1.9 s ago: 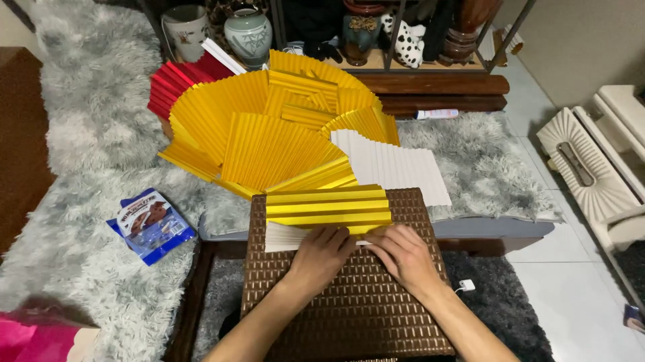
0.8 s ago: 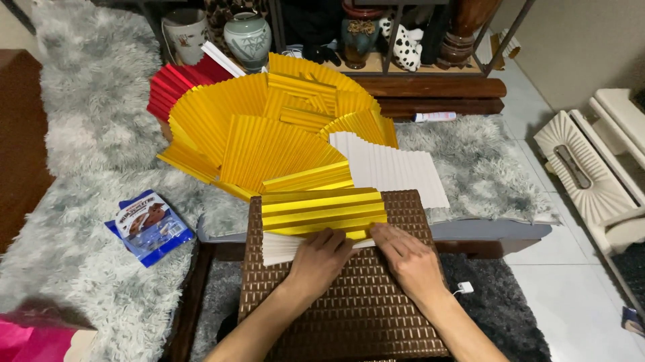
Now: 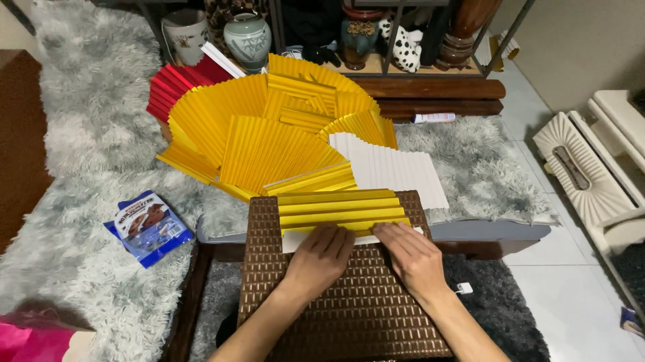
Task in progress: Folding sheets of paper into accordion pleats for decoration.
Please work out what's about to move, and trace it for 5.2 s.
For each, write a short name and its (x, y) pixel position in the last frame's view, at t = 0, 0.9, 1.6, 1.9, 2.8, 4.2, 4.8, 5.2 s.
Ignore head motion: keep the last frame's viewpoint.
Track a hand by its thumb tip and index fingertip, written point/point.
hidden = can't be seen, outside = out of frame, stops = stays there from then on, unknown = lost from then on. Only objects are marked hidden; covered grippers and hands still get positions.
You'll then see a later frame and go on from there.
gold and white pleated paper sheet: (340, 212) (341, 211) (349, 210) (339, 203) (325, 162) (336, 211) stops
left hand: (340, 247)/(346, 230) (321, 230)/(325, 229) (320, 249)/(326, 231) (315, 242)/(321, 223) (334, 247)/(342, 226) (398, 288)/(388, 226) (351, 287)/(330, 230) (339, 289)/(311, 232)
right hand: (384, 242)/(375, 230) (359, 240)/(351, 233) (356, 244)/(346, 234) (349, 251)/(352, 235) (358, 242)/(352, 231) (391, 291)/(364, 269) (386, 288)/(362, 260) (346, 282)/(345, 237)

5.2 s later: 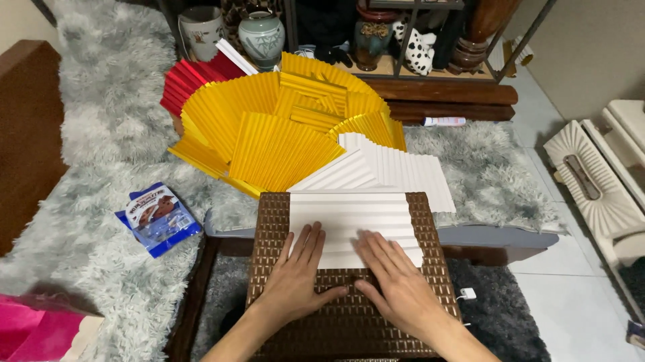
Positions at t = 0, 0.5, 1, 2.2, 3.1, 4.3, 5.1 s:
left hand: (347, 291)/(321, 232) (334, 295)/(322, 236) (351, 302)/(322, 238) (348, 289)/(332, 238) (336, 266)/(341, 259) (372, 264)/(362, 261) (326, 270)/(321, 264)
right hand: (355, 284)/(356, 240) (317, 295)/(303, 247) (370, 281)/(368, 234) (374, 275)/(368, 242) (402, 273)/(396, 259) (388, 265)/(386, 259) (369, 264)/(366, 259)

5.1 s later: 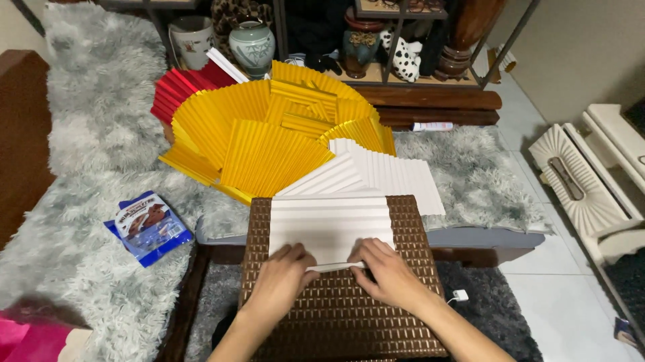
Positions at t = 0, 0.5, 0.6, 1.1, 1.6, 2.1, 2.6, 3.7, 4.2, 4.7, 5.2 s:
gold and white pleated paper sheet: (330, 219) (331, 218) (330, 217) (330, 218) (329, 218) (330, 218) (333, 215) (322, 214) (336, 218) (337, 215) (355, 210)
left hand: (314, 275)/(309, 269) (298, 275)/(296, 267) (300, 270)/(296, 266) (286, 277)/(294, 268) (320, 272)/(315, 266) (307, 271)/(318, 251) (329, 252)/(328, 243) (318, 245)/(322, 231) (318, 247)/(324, 241) (267, 258)/(275, 235) (336, 239)/(344, 228)
right hand: (356, 267)/(353, 263) (355, 269)/(351, 263) (354, 267)/(351, 261) (353, 268)/(350, 263) (353, 270)/(348, 258) (360, 267)/(348, 251) (356, 250)/(358, 247) (403, 246)/(407, 226) (371, 259)/(361, 239) (372, 254)/(362, 240) (391, 233)/(377, 225)

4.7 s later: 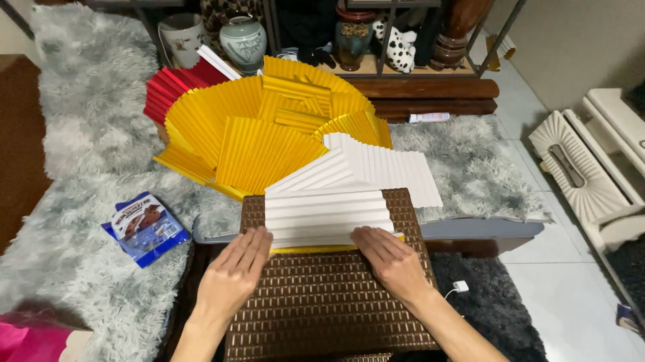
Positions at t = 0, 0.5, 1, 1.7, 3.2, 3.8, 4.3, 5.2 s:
gold and white pleated paper sheet: (328, 211) (344, 206) (337, 197) (312, 142) (326, 215) stops
left hand: (257, 256)/(265, 233) (328, 235)/(335, 224) (308, 236)/(308, 216) (363, 283)/(358, 271) (347, 292)/(326, 251) (314, 292)/(297, 256) (304, 296)/(290, 260) (383, 290)/(366, 254)
right hand: (364, 249)/(353, 235) (381, 227)/(367, 220) (363, 245)/(364, 235) (364, 218)/(359, 207) (379, 282)/(377, 258) (378, 285)/(375, 264) (301, 291)/(304, 259) (383, 280)/(383, 257)

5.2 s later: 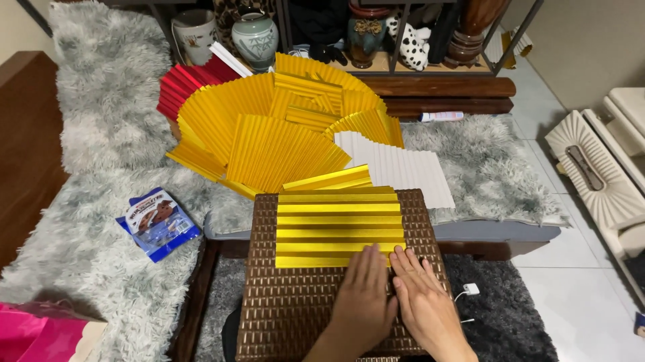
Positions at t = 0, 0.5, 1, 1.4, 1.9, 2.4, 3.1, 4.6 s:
left hand: (397, 292)/(380, 254) (314, 286)/(308, 260) (361, 269)/(362, 263) (361, 258)/(360, 258) (373, 279)/(370, 277) (361, 281)/(349, 274) (337, 273)/(332, 270) (304, 272)/(325, 253)
right hand: (397, 281)/(397, 258) (397, 282)/(394, 259) (383, 273)/(383, 266) (385, 268)/(387, 258) (391, 283)/(388, 277) (392, 276)/(391, 271) (373, 270)/(367, 267) (376, 263)/(364, 255)

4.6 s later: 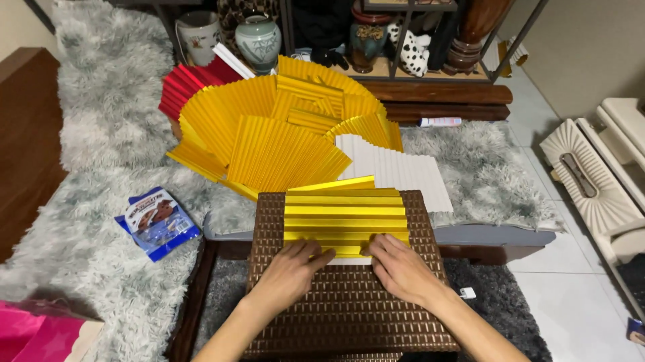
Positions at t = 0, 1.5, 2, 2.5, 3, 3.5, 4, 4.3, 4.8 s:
gold and white pleated paper sheet: (345, 218) (349, 212) (344, 211) (353, 192) (358, 148) (352, 184) (348, 225) stops
left hand: (309, 269)/(330, 251) (344, 237)/(345, 235) (344, 237)/(344, 233) (367, 247)/(359, 217) (337, 266)/(345, 233) (350, 291)/(339, 254) (348, 308)/(333, 263) stops
right hand: (379, 262)/(367, 254) (378, 244)/(371, 239) (382, 241)/(383, 239) (372, 228)/(375, 219) (368, 251)/(358, 242) (364, 283)/(359, 259) (348, 298)/(345, 265) (359, 292)/(353, 261) (412, 290)/(405, 261)

